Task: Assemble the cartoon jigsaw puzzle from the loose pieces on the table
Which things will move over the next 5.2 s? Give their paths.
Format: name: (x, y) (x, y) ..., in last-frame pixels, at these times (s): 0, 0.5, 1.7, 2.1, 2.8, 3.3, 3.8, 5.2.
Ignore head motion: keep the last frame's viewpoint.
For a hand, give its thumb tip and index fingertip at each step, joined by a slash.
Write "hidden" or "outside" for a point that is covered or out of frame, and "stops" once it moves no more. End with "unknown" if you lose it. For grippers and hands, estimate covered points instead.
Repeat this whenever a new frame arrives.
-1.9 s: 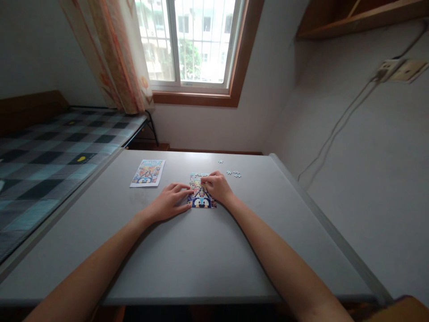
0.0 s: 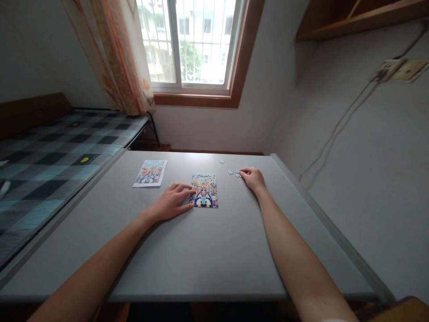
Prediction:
small light blue jigsaw piece: (238, 173) (239, 171) (239, 167) (210, 174) (209, 177) stops
right hand: (240, 172)/(239, 172) (241, 172)/(241, 172) (239, 167)/(239, 167) (212, 173)/(212, 174) (211, 179)/(208, 180) (211, 179)/(208, 180) (211, 179)/(208, 180) (214, 179)/(206, 176)

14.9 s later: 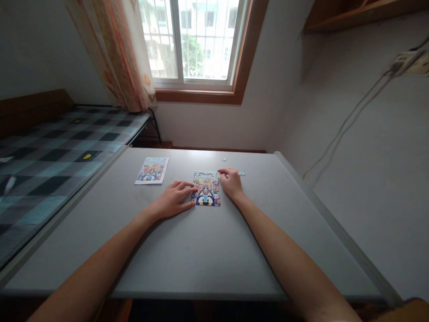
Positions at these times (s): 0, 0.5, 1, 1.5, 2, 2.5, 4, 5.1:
right hand: (224, 174)/(217, 173) (224, 176)/(216, 169) (225, 176)/(216, 170) (225, 176)/(217, 170) (225, 177)/(216, 171) (247, 167)/(242, 160) (244, 175)/(242, 173) (246, 174)/(242, 172)

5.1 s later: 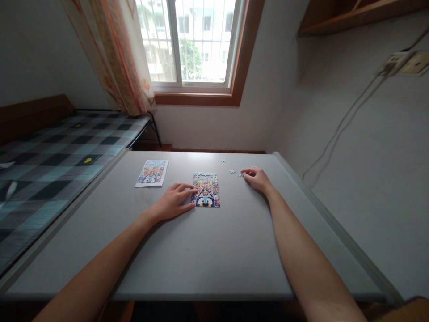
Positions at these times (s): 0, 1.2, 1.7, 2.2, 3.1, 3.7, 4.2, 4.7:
small blue and white jigsaw piece: (239, 174) (240, 174) (241, 173) (241, 173) (244, 168) (238, 150) (242, 160) (239, 160)
right hand: (245, 175)/(241, 173) (241, 175)/(242, 174) (243, 173)/(241, 172) (243, 173)/(240, 172) (246, 170)/(244, 169) (241, 151)/(239, 149) (243, 160)/(242, 158) (242, 161)/(240, 159)

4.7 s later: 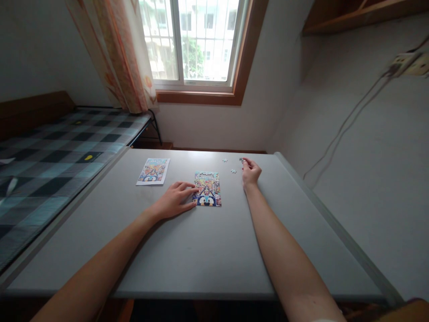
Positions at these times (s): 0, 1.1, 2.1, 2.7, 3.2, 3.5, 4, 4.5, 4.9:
small blue and white jigsaw piece: (241, 160) (208, 172) (209, 174) (208, 175) (209, 175) (208, 175) hidden hidden hidden
right hand: (244, 160)/(242, 158) (209, 172)/(208, 173) (210, 174)/(208, 175) (210, 175)/(206, 175) (213, 174)/(207, 174) (213, 174)/(206, 175) stops

